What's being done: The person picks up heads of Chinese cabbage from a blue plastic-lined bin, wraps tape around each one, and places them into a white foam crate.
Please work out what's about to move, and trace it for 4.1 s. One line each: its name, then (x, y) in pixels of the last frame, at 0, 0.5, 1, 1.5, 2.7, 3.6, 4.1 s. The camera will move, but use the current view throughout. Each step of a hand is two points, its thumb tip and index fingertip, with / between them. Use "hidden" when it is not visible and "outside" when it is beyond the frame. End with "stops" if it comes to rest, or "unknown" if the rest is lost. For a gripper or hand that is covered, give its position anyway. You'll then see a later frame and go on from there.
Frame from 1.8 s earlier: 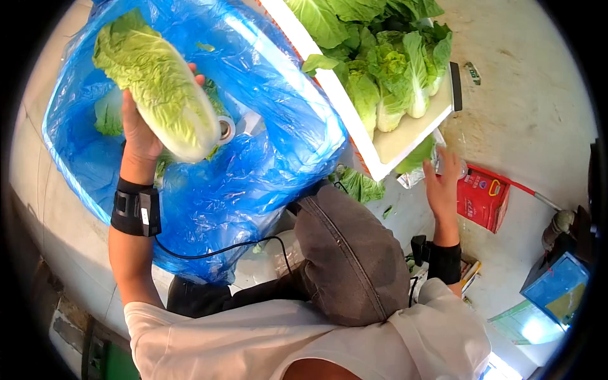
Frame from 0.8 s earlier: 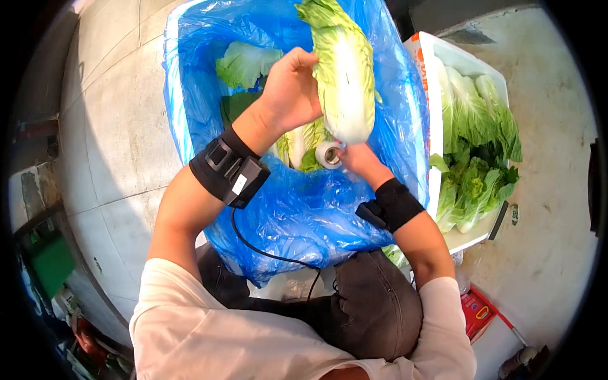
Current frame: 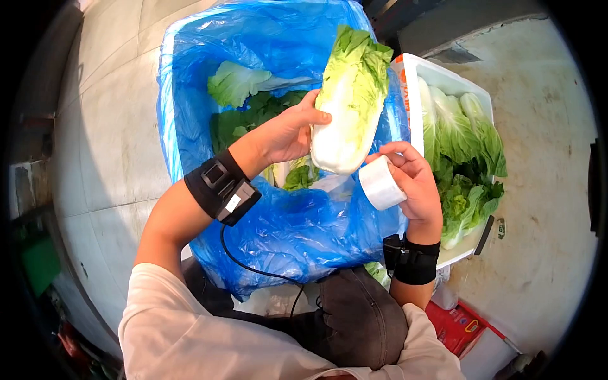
head of Chinese cabbage: (351, 100) (370, 106) (372, 117) (373, 113) (364, 101) (366, 118) (358, 119)
roll of clear tape: (382, 183) (377, 181) (377, 180) (379, 179) (371, 177) (402, 177) (388, 176)
left hand: (334, 101)/(343, 91) (352, 152)/(355, 97) (357, 163)/(357, 101) (354, 155)/(353, 93) (355, 155)/(342, 93) (356, 149)/(352, 110) (350, 130)/(349, 109)
right hand: (385, 163)/(379, 147) (383, 159)/(380, 148) (379, 159)/(379, 155) (382, 158)/(386, 161) (383, 159)/(381, 157) (390, 174)/(403, 171) (378, 172)/(382, 166)

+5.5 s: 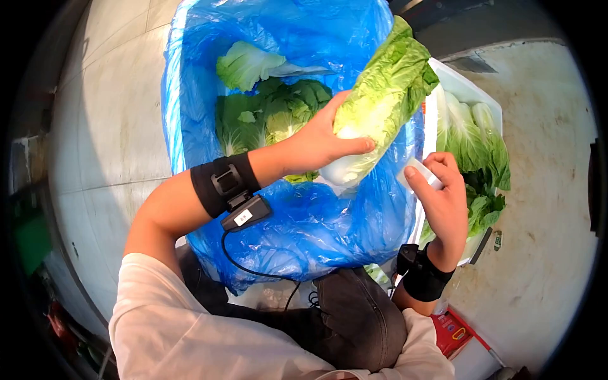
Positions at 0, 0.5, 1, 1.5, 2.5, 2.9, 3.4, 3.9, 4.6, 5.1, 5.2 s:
head of Chinese cabbage: (380, 103) (384, 121) (408, 127) (404, 111) (379, 103) (405, 111) (417, 105) (388, 74) (417, 117) (387, 82) (394, 90)
roll of clear tape: (421, 177) (405, 174) (408, 185) (398, 167) (405, 157) (405, 167) (403, 157) (413, 137) (415, 161) (412, 145) (409, 145)
left hand: (375, 143)/(366, 96) (363, 130)/(376, 123) (377, 143)/(381, 115) (369, 125)/(374, 112) (348, 98)/(375, 113) (358, 112)/(379, 128) (366, 112)/(370, 109) (369, 113)/(364, 96) (385, 127)/(380, 111) (384, 135)/(376, 112) (388, 142)/(381, 113)
right hand: (408, 170)/(417, 174) (394, 167)/(392, 168) (396, 174)/(394, 153) (386, 152)/(388, 136) (390, 152)/(401, 153) (381, 172)/(391, 143) (380, 157)/(384, 133) (402, 145)/(414, 131) (386, 170)/(405, 148) (406, 153)/(410, 145) (395, 148)/(414, 146)

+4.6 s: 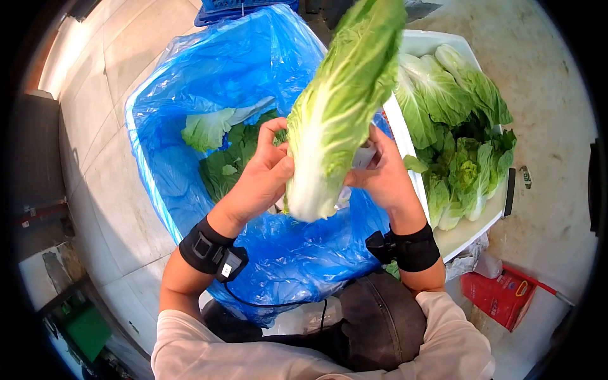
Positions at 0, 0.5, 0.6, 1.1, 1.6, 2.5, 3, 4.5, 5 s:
head of Chinese cabbage: (337, 112) (289, 97) (297, 101) (313, 103) (294, 107) (277, 109) (287, 112) (312, 117) (308, 112)
roll of clear tape: (363, 155) (351, 141) (355, 139) (368, 144) (361, 144) (348, 153) (357, 145) (350, 153) (349, 145)
left hand: (290, 149)/(307, 123) (298, 155)/(305, 125) (300, 161)/(308, 125) (293, 168)/(303, 133) (298, 166)/(299, 127) (321, 197)/(306, 132) (306, 201)/(303, 129) (262, 134)/(280, 122) (318, 178)/(279, 108)
right hand: (332, 180)/(348, 147) (341, 155)/(353, 140) (339, 150)/(363, 136) (340, 159)/(362, 148) (352, 156)/(370, 147) (328, 178)/(352, 155) (337, 170)/(367, 148) (328, 166)/(344, 147) (329, 163)/(343, 141)

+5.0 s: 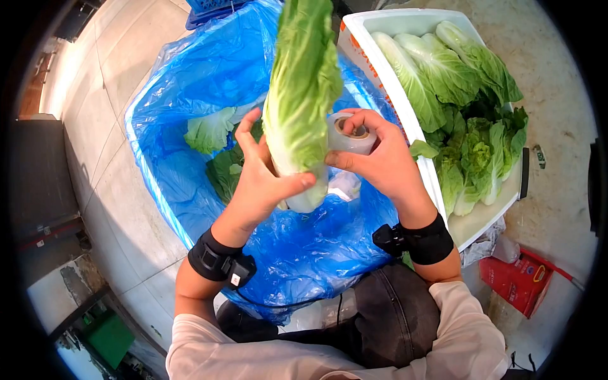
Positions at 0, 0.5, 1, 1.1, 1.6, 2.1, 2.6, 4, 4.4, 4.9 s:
head of Chinese cabbage: (302, 104) (294, 110) (299, 103) (294, 102) (323, 117) (303, 94) (287, 101) (286, 100) (313, 109) (298, 99)
roll of clear tape: (351, 135) (356, 135) (360, 134) (362, 134) (369, 164) (352, 138) (351, 130) (355, 135) (362, 148) (351, 142)
left hand: (318, 174)/(272, 104) (254, 147)/(309, 123) (303, 160)/(299, 128) (294, 156)/(300, 121) (274, 189)/(306, 135) (320, 179)/(293, 106) (296, 163)/(278, 109) (299, 166)/(301, 125) (295, 197)/(308, 128) (325, 194)/(298, 114)
right hand: (331, 156)/(344, 132) (343, 151)/(362, 141) (336, 144)/(353, 131) (342, 148)/(356, 134) (338, 191)/(330, 140) (322, 159)/(344, 129) (340, 144)/(364, 129) (335, 150)/(353, 134) (339, 173)/(353, 147) (328, 164)/(349, 135)

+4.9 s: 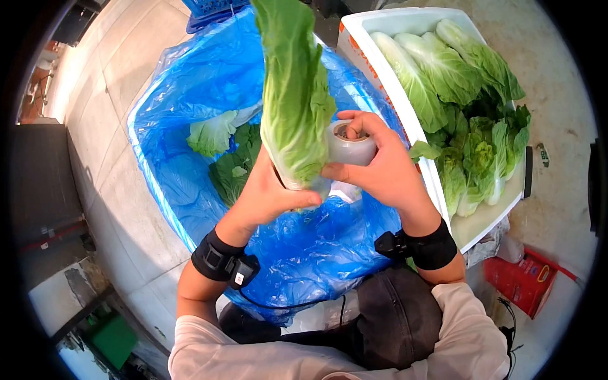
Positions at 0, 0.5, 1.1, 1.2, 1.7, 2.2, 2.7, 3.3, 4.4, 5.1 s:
head of Chinese cabbage: (296, 103) (305, 111) (295, 110) (298, 111) (303, 104) (300, 102) (301, 105) (337, 115) (494, 367) (498, 324)
roll of clear tape: (351, 144) (357, 136) (363, 135) (362, 140) (362, 142) (356, 143) (353, 150) (398, 190) (457, 356) (485, 316)
left hand: (323, 198)/(297, 117) (291, 189)/(292, 124) (287, 185)/(302, 134) (279, 182)/(301, 138) (308, 171)/(301, 125) (316, 176)/(298, 123) (306, 217)/(332, 157) (332, 207)/(325, 135) outside/(450, 359) (410, 376)/outside
right hand: (327, 167)/(348, 137) (334, 158)/(354, 136) (342, 150)/(358, 126) (342, 158)/(354, 134) (338, 157)/(353, 127) (336, 154)/(348, 130) (342, 164)/(357, 138) (368, 216)/(358, 143) outside/(456, 330) (492, 313)/(485, 276)

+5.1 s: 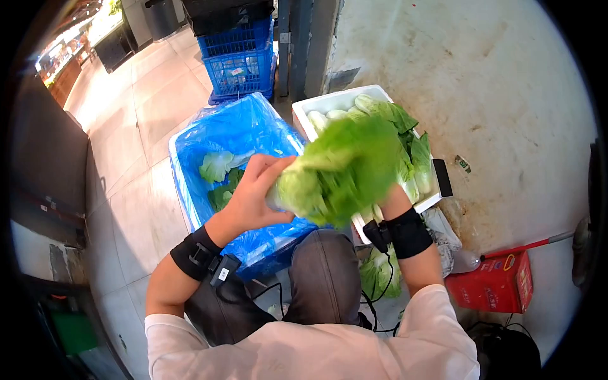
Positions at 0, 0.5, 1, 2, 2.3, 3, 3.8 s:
head of Chinese cabbage: (333, 173) (315, 193) (328, 153) (352, 136) (348, 135) (369, 117) (363, 109)
roll of clear tape: (331, 180) (345, 177) (359, 156) (359, 128) (354, 129) hidden hidden
left hand: (292, 211)/(294, 159) (275, 184)/(307, 151) (309, 132)/(334, 125) (240, 181)/(242, 169) (247, 185)/(249, 176) (256, 189)/(257, 182) (256, 202)/(256, 189)
right hand: (333, 176)/(320, 161) (318, 159)/(312, 169) (339, 141)/(332, 143) (340, 129)/(348, 113) (338, 126)/(346, 110) (352, 104)/(354, 96) (349, 98)/(352, 93)

